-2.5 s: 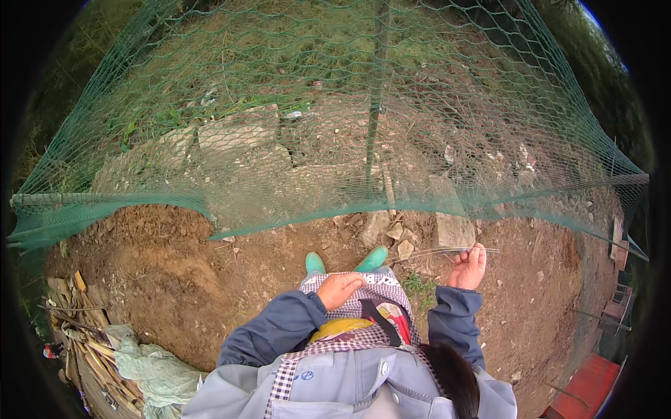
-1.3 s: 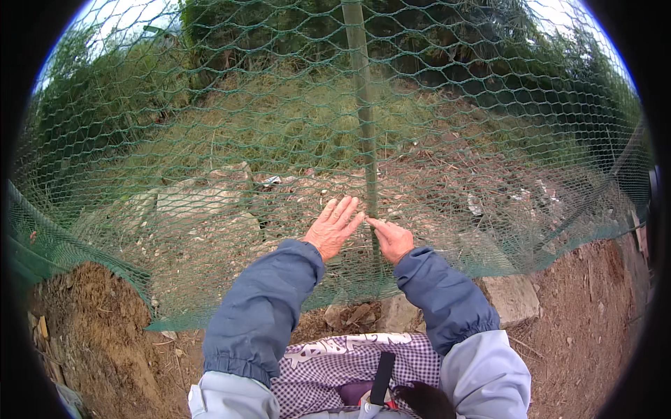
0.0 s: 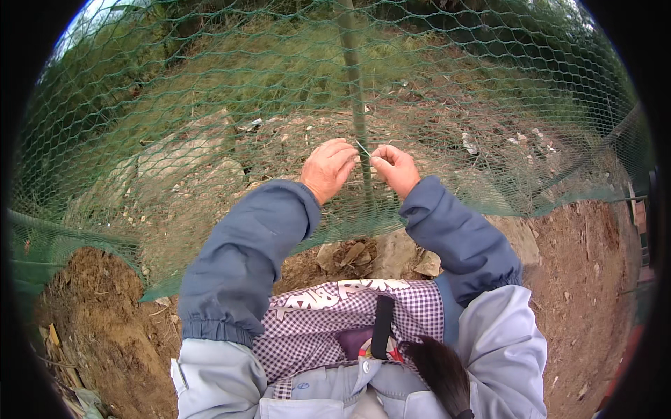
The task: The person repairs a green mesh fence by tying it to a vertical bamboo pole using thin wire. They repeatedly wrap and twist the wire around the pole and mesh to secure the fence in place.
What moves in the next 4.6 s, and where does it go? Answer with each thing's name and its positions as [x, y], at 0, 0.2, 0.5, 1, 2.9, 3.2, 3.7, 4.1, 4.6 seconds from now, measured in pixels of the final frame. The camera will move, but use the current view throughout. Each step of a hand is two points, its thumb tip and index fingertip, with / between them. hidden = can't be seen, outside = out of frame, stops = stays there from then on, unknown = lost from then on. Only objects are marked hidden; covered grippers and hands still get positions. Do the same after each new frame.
bunch of thin metal wires: [369, 155] [362, 158] [364, 166] [383, 181] hidden hidden hidden hidden hidden
thin silver tie wire: hidden hidden hidden hidden hidden [515, 260] [392, 135] [370, 119] [367, 114]
left hand: [350, 165]/[357, 148] [354, 156]/[352, 152] [354, 154]/[357, 153] [336, 144]/[339, 144] [350, 180]/[361, 157] [350, 180]/[360, 155] [341, 169]/[351, 149] [337, 157]/[352, 144] [338, 146]/[350, 128]
right hand: [372, 158]/[372, 158] [364, 163]/[363, 165] [365, 169]/[363, 172] [397, 191]/[394, 189] [481, 346]/[480, 347] [516, 266]/[514, 260] [415, 155]/[407, 141] [372, 128]/[365, 121] [371, 121]/[359, 116]

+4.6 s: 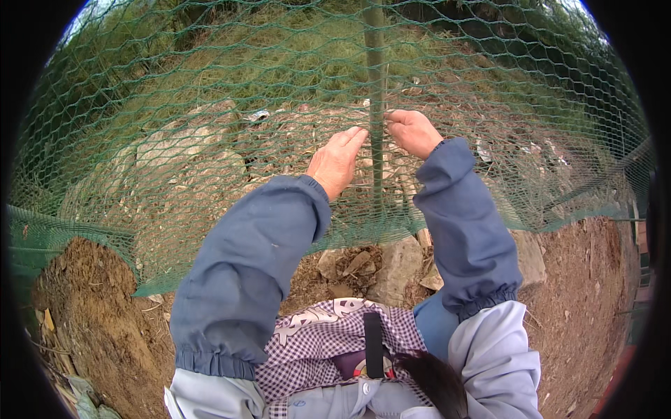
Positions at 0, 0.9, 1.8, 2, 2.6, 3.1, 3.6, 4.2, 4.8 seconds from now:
thin silver tie wire: [384, 118] [382, 129] [386, 131] [387, 132] [382, 138] [381, 140] [379, 143] [381, 159] [379, 164]
left hand: [350, 152]/[365, 132] [355, 160]/[364, 141] [370, 137]/[367, 141] [373, 139]/[373, 141] [374, 137]/[377, 136] [364, 141]/[365, 141] [361, 157]/[357, 150] [373, 181]/[368, 178] [388, 200]/[386, 194]
right hand: [388, 126]/[375, 120] [397, 136]/[396, 134] [402, 131]/[392, 130] [399, 134]/[393, 129] [377, 143]/[394, 134] [389, 141]/[388, 131] [398, 136]/[394, 129] [383, 153]/[382, 156] [375, 154]/[374, 157]

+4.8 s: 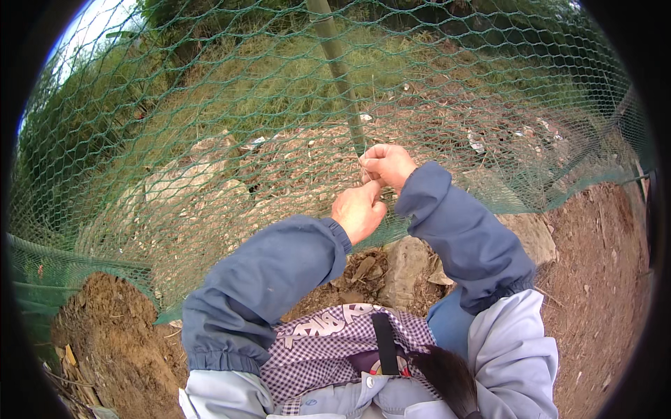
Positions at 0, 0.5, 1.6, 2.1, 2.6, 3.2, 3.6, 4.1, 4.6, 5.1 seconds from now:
thin silver tie wire: [366, 171] [363, 165] [366, 150] [376, 159] [371, 153] [366, 161] [371, 154] [371, 157] [374, 157] [371, 162]
left hand: [379, 204]/[377, 198] [378, 195]/[380, 195] [352, 144]/[360, 148] [357, 168]/[354, 175] [355, 162]/[358, 165] [340, 162]/[341, 167] [354, 167]/[359, 169] [353, 172]/[351, 166] [365, 166]/[366, 167] [365, 171]/[368, 176]
right hand: [362, 162]/[361, 164] [366, 165]/[362, 168] [367, 167]/[367, 160] [399, 153]/[393, 155] [391, 157]/[392, 153] [386, 166]/[379, 164] [385, 161]/[389, 154] [391, 149]/[384, 161] [372, 176]/[373, 173] [373, 156]/[373, 156]

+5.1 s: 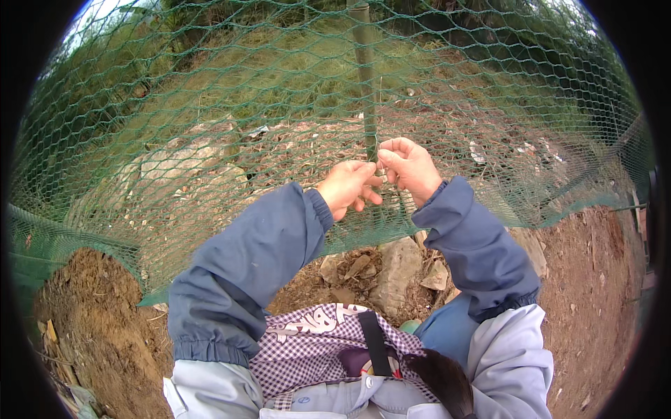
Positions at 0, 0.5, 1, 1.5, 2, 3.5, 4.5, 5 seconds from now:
thin silver tie wire: [377, 160] [377, 153] [383, 147] [378, 145] [380, 165] [359, 162] stops
green mesh fence netting: [349, 138] [349, 138] [349, 138] [349, 138] [349, 138] [356, 161] [352, 175] [351, 187]
left hand: [374, 166]/[376, 173] [380, 177]/[381, 166] [391, 161]/[386, 172] [384, 167]/[385, 175] [390, 182]/[388, 191] [350, 230]/[363, 215] [360, 241]/[363, 218] [370, 246]/[365, 219]
right hand: [384, 153]/[383, 153] [383, 158]/[376, 159] [399, 143]/[393, 140] [383, 149]/[380, 149] [387, 150]/[381, 148] [378, 256]/[378, 239] [387, 289]/[388, 278] [405, 281]/[406, 271]

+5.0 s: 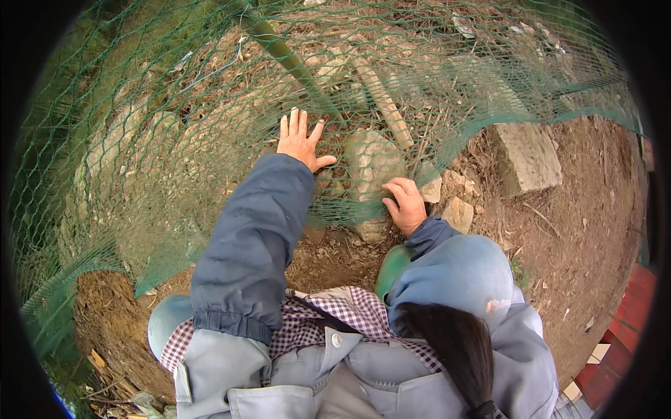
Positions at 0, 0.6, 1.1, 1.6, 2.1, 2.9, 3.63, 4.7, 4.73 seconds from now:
green mesh fence netting: [288, 84] [287, 83] [285, 75] [279, 84] [283, 88] [247, 90] [255, 96] [261, 84] [262, 83]
left hand: [334, 155]/[321, 120] [335, 158]/[325, 129] [337, 156]/[326, 129] [331, 155]/[334, 136] [345, 183]/[341, 172] [338, 156]/[335, 150] [338, 147]/[334, 138] [329, 119]/[314, 126] [328, 119]/[313, 126]
right hand: [388, 198]/[387, 185] [432, 191]/[441, 175] [356, 130]/[352, 106] [351, 115]/[353, 108] [352, 110]/[354, 109] [339, 105]/[340, 111] [346, 106]/[346, 113] [351, 108]/[350, 108] [358, 106]/[355, 105]

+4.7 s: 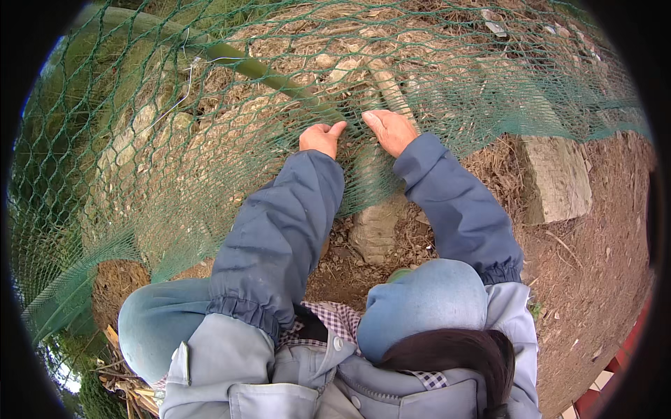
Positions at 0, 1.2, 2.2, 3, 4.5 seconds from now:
thin silver tie wire: hidden hidden [440, 313] [466, 105] [359, 123]
green mesh fence netting: [270, 89] [294, 83] [290, 78] [290, 83] [295, 89]
left hand: [342, 126]/[327, 132] [324, 115]/[313, 122] [324, 112]/[314, 117] [348, 124]/[337, 128] [347, 145]/[349, 136]
right hand: [368, 116]/[367, 114] [508, 333]/[507, 337] [438, 322]/[442, 320] [398, 126]/[404, 126] [362, 120]/[362, 115]

